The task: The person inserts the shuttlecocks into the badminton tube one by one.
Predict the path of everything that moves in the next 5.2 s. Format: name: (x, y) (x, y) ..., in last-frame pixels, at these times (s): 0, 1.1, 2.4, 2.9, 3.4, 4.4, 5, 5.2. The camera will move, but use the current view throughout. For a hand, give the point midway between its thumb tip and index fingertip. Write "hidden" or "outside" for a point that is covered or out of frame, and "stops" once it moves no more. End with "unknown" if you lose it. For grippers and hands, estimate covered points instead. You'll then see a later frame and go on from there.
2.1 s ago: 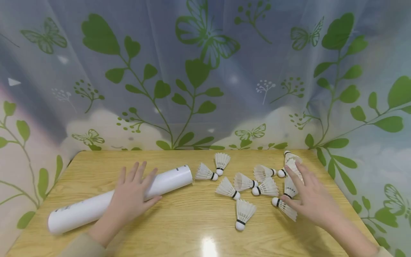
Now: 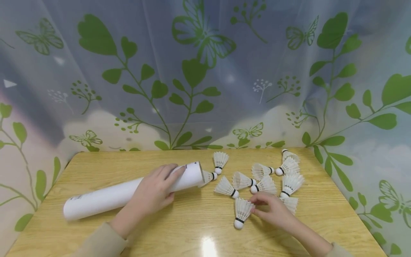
white badminton tube: (134, 192) (158, 176) (167, 173) (168, 173) (167, 174) stops
white feather shuttlecock: (242, 212) (249, 186) (237, 145) (225, 149) (219, 154) (218, 156) hidden hidden
left hand: (181, 176) (188, 170) (193, 165) stops
right hand: (246, 203) (257, 182) (248, 143) (235, 148) (222, 156) (218, 160) (234, 155) (243, 151)

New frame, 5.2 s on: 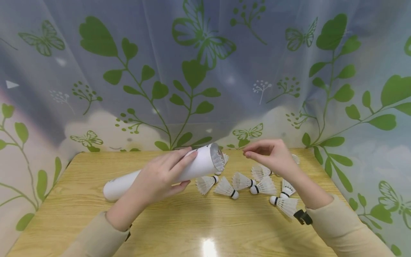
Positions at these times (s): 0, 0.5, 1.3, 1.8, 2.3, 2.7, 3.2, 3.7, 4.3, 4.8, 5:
white feather shuttlecock: (265, 187) (265, 187) (265, 187) (264, 187) (268, 171) (264, 156) (252, 150) (239, 150) (225, 159) (222, 162) (220, 162)
right hand: (243, 152) (264, 158) (272, 182) (269, 184) (273, 171) (270, 157) (259, 151) (246, 151) (229, 162) (220, 165) (217, 167)

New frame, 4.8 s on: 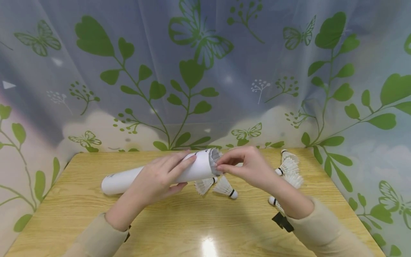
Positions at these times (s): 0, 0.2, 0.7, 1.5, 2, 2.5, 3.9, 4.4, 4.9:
right hand: (217, 165) (215, 167) (211, 168) (224, 160) (238, 156) (249, 155) (256, 165) (258, 167) (265, 162)

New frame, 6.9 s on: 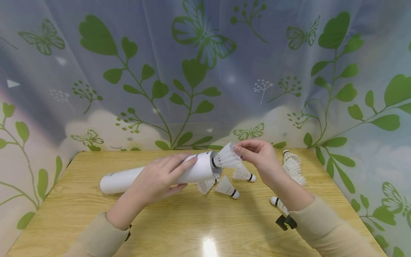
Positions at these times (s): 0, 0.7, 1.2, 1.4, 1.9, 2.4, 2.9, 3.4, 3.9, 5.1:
white badminton tube: (161, 175) (161, 175) (160, 177) (160, 177) (158, 177) (157, 177) (157, 176) (156, 176) (154, 176) (150, 175)
white feather shuttlecock: (226, 157) (218, 164) (217, 165) (216, 165) hidden hidden hidden hidden hidden hidden
white feather shuttlecock: (227, 188) (227, 188) (227, 188) (227, 188) (227, 188) (227, 188) (227, 188) (227, 189) (228, 189) (228, 144)
left hand: (193, 170) (192, 169) (192, 170) (192, 171) (190, 171) (190, 170) (189, 170) (188, 170) (187, 169) (184, 168)
right hand: (234, 147) (221, 157) (218, 159) (218, 160) (224, 156) (226, 165) (223, 173) (222, 177) (223, 179) (237, 144)

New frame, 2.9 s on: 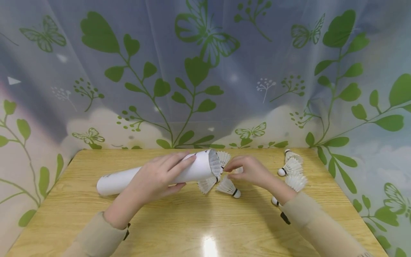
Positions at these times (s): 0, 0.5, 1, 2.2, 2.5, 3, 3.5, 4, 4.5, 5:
white feather shuttlecock: (228, 187) (229, 188) (230, 188) (231, 143) (223, 145) (214, 152) (210, 154) (208, 156) stops
right hand: (225, 172) (224, 176) (225, 178) (239, 143) (234, 146) (223, 153) (216, 161) (210, 163) (207, 164) (206, 166)

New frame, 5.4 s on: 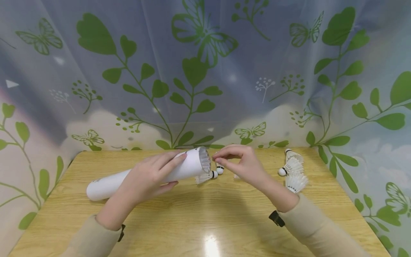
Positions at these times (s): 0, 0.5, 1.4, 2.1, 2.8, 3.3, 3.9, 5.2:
white feather shuttlecock: (238, 176) (238, 176) (245, 174) (249, 177) (237, 163) (230, 147) (219, 146) (205, 157)
right hand: (214, 159) (225, 157) (238, 166) (241, 170) (243, 156) (240, 146) (233, 147) (208, 164)

